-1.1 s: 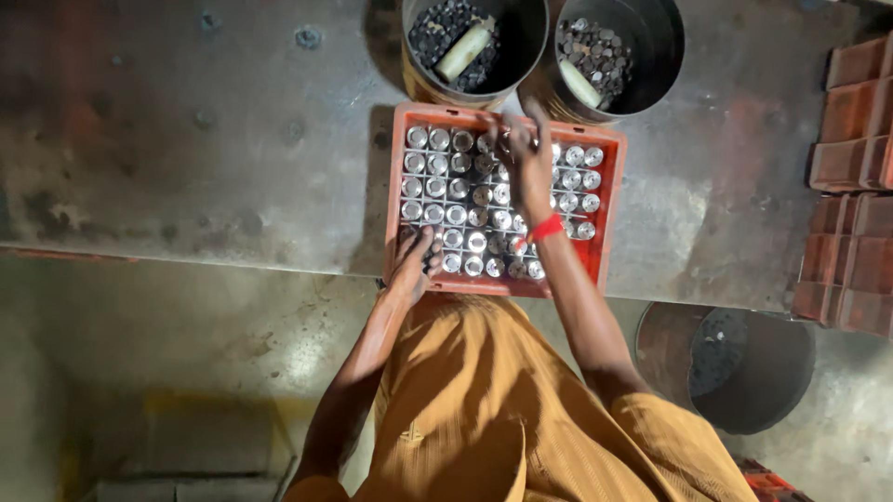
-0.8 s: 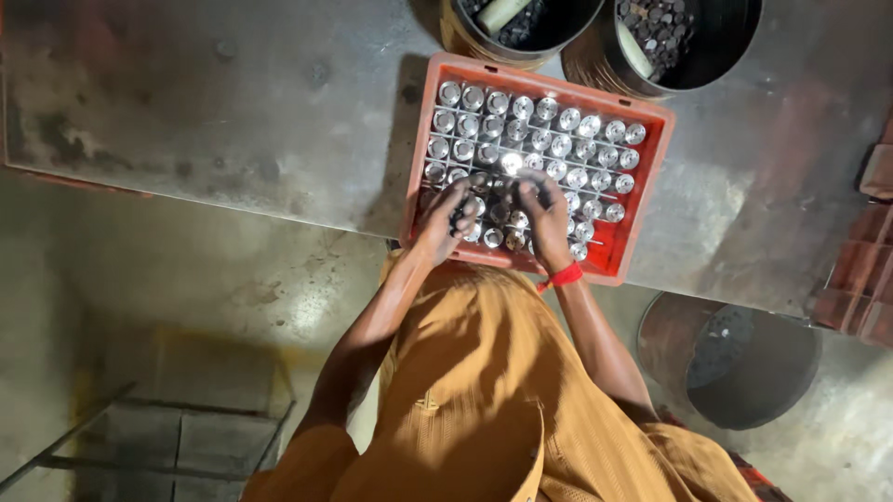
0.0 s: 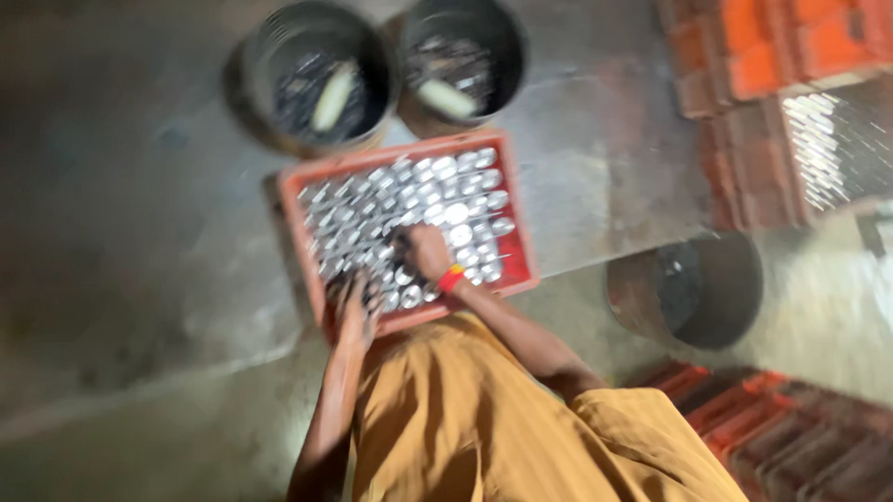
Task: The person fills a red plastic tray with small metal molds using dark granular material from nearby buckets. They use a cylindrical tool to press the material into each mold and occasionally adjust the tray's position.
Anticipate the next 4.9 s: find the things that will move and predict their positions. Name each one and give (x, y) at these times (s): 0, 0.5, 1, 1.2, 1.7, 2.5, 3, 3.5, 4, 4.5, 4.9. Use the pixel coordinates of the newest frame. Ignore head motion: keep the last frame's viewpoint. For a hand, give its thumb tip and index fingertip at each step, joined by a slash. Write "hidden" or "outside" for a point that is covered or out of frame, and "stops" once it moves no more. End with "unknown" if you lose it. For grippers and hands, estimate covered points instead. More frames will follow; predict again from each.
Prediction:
left hand: (362, 273)/(366, 280) (362, 264)/(369, 252) (359, 267)/(366, 276) (354, 269)/(364, 276) (357, 262)/(369, 263) (345, 258)/(355, 257) (345, 264)/(357, 261) (350, 262)/(358, 263) (360, 251)/(356, 242) (360, 264)/(365, 264) (395, 272)/(394, 251)
right hand: (395, 245)/(396, 239) (374, 274)/(369, 264) (403, 233)/(404, 223) (415, 227)/(415, 219) (392, 220)/(392, 209) (379, 200)/(384, 193) (372, 188)/(379, 181) (376, 193)/(376, 188) (367, 252)/(364, 250) (376, 166)/(382, 162) (405, 261)/(397, 256)

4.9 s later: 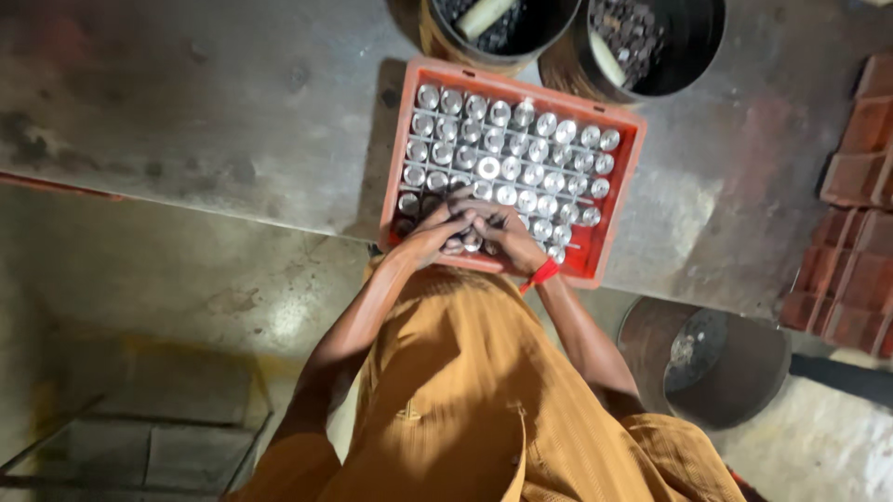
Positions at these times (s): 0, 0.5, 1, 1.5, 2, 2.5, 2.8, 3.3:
red plastic tray of metal molds: (511, 172) (511, 172) (511, 172) (521, 175) (507, 182) (486, 178) stops
left hand: (466, 213)/(473, 193) (454, 211)/(455, 215) (477, 223)/(478, 216) (430, 193)/(423, 185) (411, 138)/(402, 137) (385, 121)/(361, 129) (385, 130)/(369, 133) (386, 134)/(375, 134)
right hand: (480, 207)/(472, 199) (494, 243)/(501, 241) (505, 227)/(507, 216) (517, 195)/(520, 191) (612, 25)/(620, 14) (600, 18)/(604, 9) (606, 16)/(603, 10) (603, 12)/outside

